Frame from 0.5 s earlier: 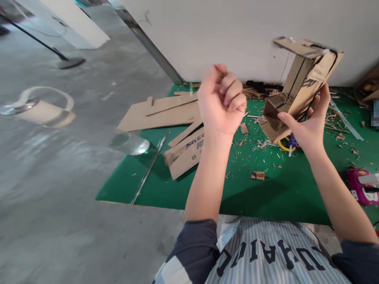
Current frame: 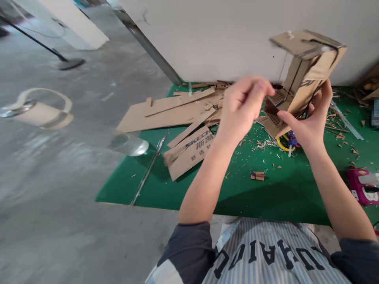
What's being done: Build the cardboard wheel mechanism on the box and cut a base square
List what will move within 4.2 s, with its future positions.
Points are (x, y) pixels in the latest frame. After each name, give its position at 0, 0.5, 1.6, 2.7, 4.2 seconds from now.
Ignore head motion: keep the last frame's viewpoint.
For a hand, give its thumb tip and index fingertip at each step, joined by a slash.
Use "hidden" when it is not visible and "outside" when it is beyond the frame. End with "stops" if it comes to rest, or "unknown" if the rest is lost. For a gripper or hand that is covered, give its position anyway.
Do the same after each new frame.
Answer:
cardboard box frame with black cord: (301, 83) (321, 67) (276, 109) (263, 101) (253, 101)
short cardboard strip: (323, 64) hidden (274, 96) (259, 95) (251, 96)
left hand: (264, 72)/(261, 94) (283, 114)/(270, 131) (135, 32)/(154, 69) (255, 103)/(256, 92) (242, 101)/(248, 96)
right hand: (279, 114)/(327, 70) (292, 104)/(344, 62) (259, 122)/(294, 98) (250, 122)/(277, 100) (246, 120)/(270, 100)

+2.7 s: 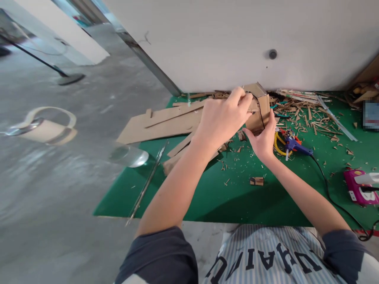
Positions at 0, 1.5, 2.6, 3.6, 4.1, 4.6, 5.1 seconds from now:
cardboard box frame with black cord: (258, 109) (249, 110) (252, 107) (252, 106) (252, 106) (252, 107) (252, 110)
short cardboard strip: (253, 105) (246, 106) (250, 114) (264, 123) (217, 104) hidden hidden
left hand: (250, 112)/(251, 102) (237, 111)/(244, 106) (245, 113)/(249, 110) (258, 124)/(259, 124) (222, 107)/(219, 95) (225, 83)/(219, 75) (243, 103)/(249, 95)

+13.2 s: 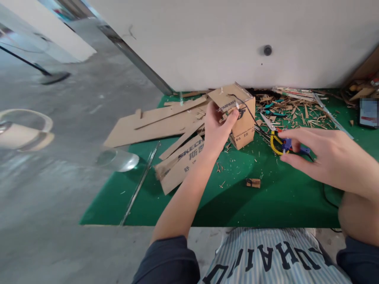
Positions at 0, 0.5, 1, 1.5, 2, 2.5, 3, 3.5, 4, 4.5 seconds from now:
cardboard box frame with black cord: (238, 114) (251, 119) (251, 118) (249, 116) (249, 115) (248, 117) stops
cardboard wheel with stick axle: hidden hidden hidden hidden hidden hidden (213, 143) (201, 100) (264, 127) (268, 157)
left hand: (238, 112)/(228, 94) (250, 119)/(232, 94) (245, 118)/(250, 109) (249, 119)/(250, 109) (249, 115)/(252, 109) (243, 125)/(240, 102) (216, 147)/(215, 142) (211, 115)/(192, 97) (259, 144)/(259, 127) (254, 177)/(254, 166)
right hand: (284, 153)/(278, 137) (268, 126)/(260, 107) (267, 127)/(258, 108) (267, 128)/(257, 108) (265, 128)/(257, 108) (263, 133)/(255, 106) (272, 133)/(263, 98) (283, 131)/(280, 111) (263, 144)/(259, 115) (273, 165)/(266, 162)

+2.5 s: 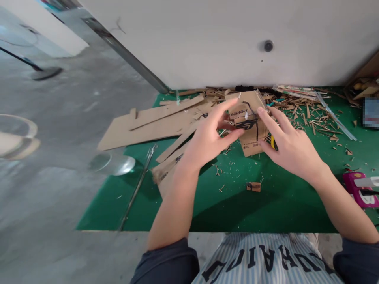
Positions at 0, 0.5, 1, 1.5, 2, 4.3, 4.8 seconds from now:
cardboard wheel with stick axle: hidden (212, 146) (195, 111) (264, 141) (269, 165) (260, 174) (260, 174)
small printed cardboard rectangle: (253, 187) (253, 187) (253, 187) (253, 187) (254, 186) (219, 100) (224, 101)
blue hot glue gun: (289, 151) (289, 151) (289, 151) (289, 151) (289, 151) (292, 144) (310, 125)
left hand: (243, 130)/(240, 106) (215, 149)/(213, 144) (208, 124)/(186, 105) (261, 154)/(261, 137) (255, 183)/(255, 173) (229, 118)/(208, 81) (224, 114)/(222, 90)
right hand: (265, 138)/(256, 110) (274, 140)/(265, 103) (286, 137)/(283, 115) (266, 154)/(261, 123) (274, 171)/(267, 167) (295, 153)/(295, 143) (307, 135)/(308, 134)

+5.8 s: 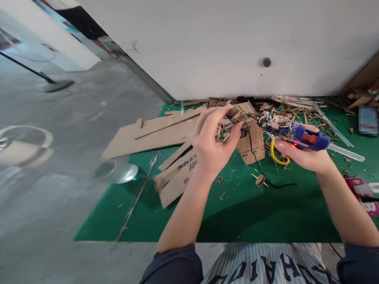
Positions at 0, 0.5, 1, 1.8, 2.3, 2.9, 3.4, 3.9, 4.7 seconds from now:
blue hot glue gun: (297, 133) (301, 136) (297, 136) (295, 139) (294, 141) (295, 138) (295, 136) (298, 135) (299, 135)
right hand: (269, 146)/(283, 151) (271, 145)/(281, 149) (270, 144)/(281, 148) (267, 146)/(289, 154) (266, 148)/(285, 155) (266, 147)/(289, 153) stops

